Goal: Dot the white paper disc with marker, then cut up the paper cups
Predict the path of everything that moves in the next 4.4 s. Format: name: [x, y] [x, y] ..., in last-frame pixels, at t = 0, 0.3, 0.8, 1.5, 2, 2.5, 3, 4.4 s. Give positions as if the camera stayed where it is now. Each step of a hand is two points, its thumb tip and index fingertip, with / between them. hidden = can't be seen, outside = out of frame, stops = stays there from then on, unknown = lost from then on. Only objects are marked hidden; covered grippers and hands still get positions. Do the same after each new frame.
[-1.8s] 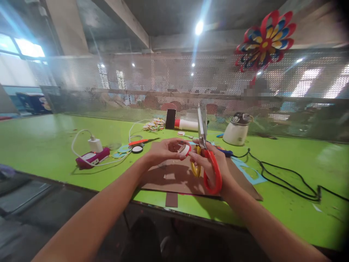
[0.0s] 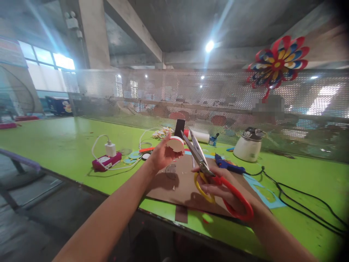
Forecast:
scissors with red and yellow handles: [210, 175] [207, 178] [202, 180] [202, 180] [201, 179] [202, 180] [202, 179] [205, 182]
white paper cup base with red trim: [176, 144] [168, 144] [168, 145] [170, 146] stops
left hand: [171, 132]/[181, 145] [164, 128]/[176, 143] [164, 128]/[169, 147] [169, 133]/[171, 149] [168, 132]/[170, 149] [168, 132]/[170, 150] [169, 133]/[171, 150] [172, 138]/[170, 144]
right hand: [201, 187]/[193, 174] [199, 187]/[192, 179] [202, 183]/[191, 191] [201, 182]/[191, 185] [198, 182]/[192, 190] [198, 184]/[208, 201] [197, 183]/[208, 206] [197, 183]/[207, 208]

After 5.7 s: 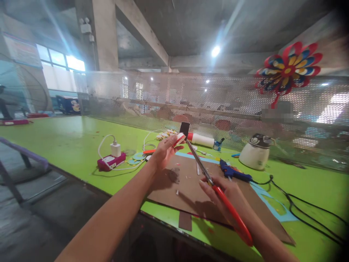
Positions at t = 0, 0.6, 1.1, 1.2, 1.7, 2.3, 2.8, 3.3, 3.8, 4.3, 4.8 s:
white paper cup base with red trim: [179, 138] [182, 142] [181, 143] [181, 143] [182, 144] [183, 144] [183, 145] [182, 145] [183, 145] [179, 140] [183, 142]
left hand: [178, 137]/[183, 135] [180, 141]/[184, 138] [179, 141]/[185, 141] [179, 141]/[185, 141] [180, 143]/[187, 142] [181, 144]/[187, 143] [181, 144]/[186, 144] [181, 144]/[185, 144] [181, 145]/[186, 144] [176, 139]/[181, 134] [182, 144]/[186, 135]
right hand: [200, 184]/[199, 183] [200, 185]/[199, 192] [208, 184]/[209, 204] [207, 184]/[208, 205] [205, 187]/[210, 208] [198, 188]/[197, 189] [199, 187]/[197, 191] [200, 186]/[211, 207] [200, 189]/[212, 207] [203, 187]/[200, 192] [202, 188]/[199, 185]

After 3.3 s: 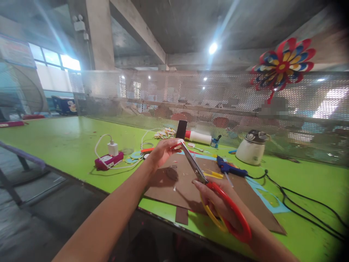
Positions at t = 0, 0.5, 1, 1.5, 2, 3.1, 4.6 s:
left hand: [178, 142]/[182, 141] [177, 142]/[182, 141] [172, 137]/[177, 132] [177, 142]/[182, 132] [180, 146]/[184, 132] [186, 147]/[181, 131] [191, 156]/[187, 140]
right hand: [196, 182]/[206, 201] [196, 184]/[207, 201] [198, 183]/[196, 187] [198, 184]/[195, 181] [199, 184]/[197, 186] [211, 186]/[204, 174] [213, 187]/[205, 174]

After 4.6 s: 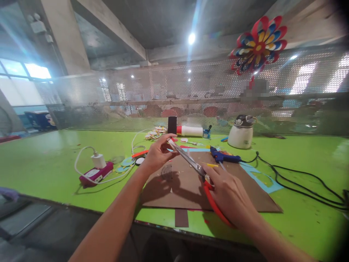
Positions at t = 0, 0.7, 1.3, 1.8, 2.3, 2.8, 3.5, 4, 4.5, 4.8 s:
right hand: [209, 182]/[199, 170] [209, 180]/[202, 167] [210, 181]/[202, 168] [210, 182]/[204, 176] [210, 182]/[204, 175] [210, 181]/[203, 170] stops

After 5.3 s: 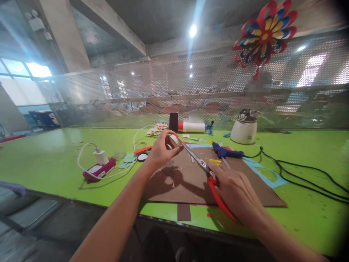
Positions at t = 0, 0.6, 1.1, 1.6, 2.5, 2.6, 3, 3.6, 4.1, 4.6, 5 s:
white paper cup base with red trim: [174, 141] [174, 138] [171, 138] [170, 134] [175, 138] [175, 138] [176, 139] stops
left hand: [185, 148]/[176, 136] [180, 146]/[180, 126] [173, 142]/[177, 133] [178, 143]/[172, 124] [179, 145]/[178, 129] [179, 145]/[178, 129] [179, 145]/[179, 129] [184, 147]/[179, 129] stops

